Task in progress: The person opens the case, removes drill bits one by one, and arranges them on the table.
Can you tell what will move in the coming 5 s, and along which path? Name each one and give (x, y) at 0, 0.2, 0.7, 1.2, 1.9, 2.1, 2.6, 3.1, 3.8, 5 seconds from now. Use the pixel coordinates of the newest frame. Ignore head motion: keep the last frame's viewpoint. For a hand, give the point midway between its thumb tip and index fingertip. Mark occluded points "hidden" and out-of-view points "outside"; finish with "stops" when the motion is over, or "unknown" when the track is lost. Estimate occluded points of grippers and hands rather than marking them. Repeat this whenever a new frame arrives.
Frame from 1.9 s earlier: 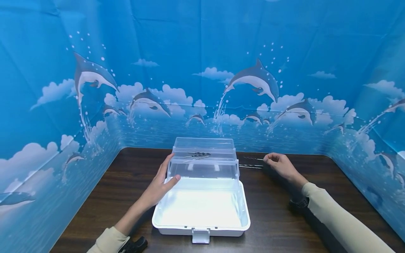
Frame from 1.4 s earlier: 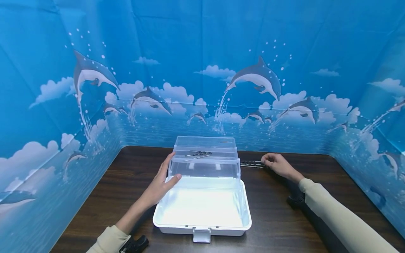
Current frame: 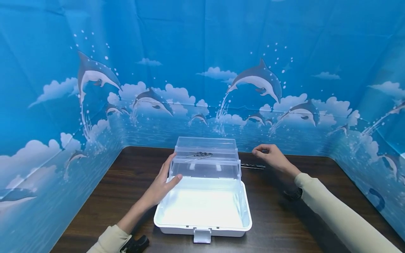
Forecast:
thin silver drill bit: (199, 157) (199, 157) (199, 157) (199, 157) (199, 157) (199, 157) (199, 158) (200, 157) (216, 145) (253, 160)
right hand: (248, 152) (240, 151) (225, 148) (209, 153) (204, 158) (204, 158) (205, 159) (206, 156) (225, 145) (259, 160)

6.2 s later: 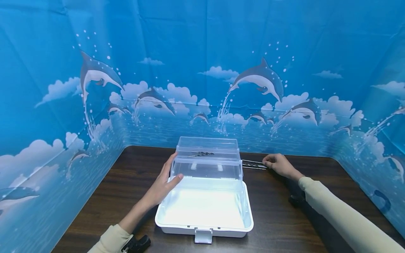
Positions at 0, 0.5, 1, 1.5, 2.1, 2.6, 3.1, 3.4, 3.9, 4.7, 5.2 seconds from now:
dark twist drill bit: (200, 155) (200, 155) (200, 155) (200, 155) (200, 155) (200, 155) (201, 155) (202, 154) (209, 149) (233, 137) (249, 144)
right hand: (259, 163) (254, 152) (232, 143) (211, 149) (203, 156) (204, 156) (205, 156) (206, 156) (212, 151) (238, 139) (253, 146)

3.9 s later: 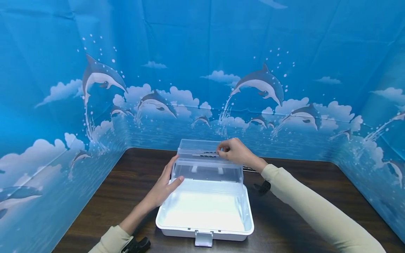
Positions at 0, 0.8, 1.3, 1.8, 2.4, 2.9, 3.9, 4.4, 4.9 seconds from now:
dark twist drill bit: (209, 152) (234, 141) (249, 147) (253, 158) (253, 165) stops
right hand: (213, 153) (239, 142) (254, 149) (257, 160) (258, 165) (257, 166) (249, 152) (231, 148) (212, 155)

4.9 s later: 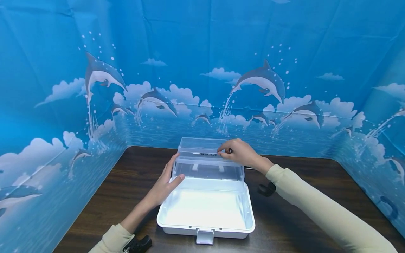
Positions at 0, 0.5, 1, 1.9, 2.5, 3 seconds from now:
black and silver twist drill bit: (205, 154) (205, 154) (206, 154) (214, 149) (240, 140) (253, 151)
right hand: (213, 154) (209, 158) (209, 157) (220, 151) (244, 144) (258, 154)

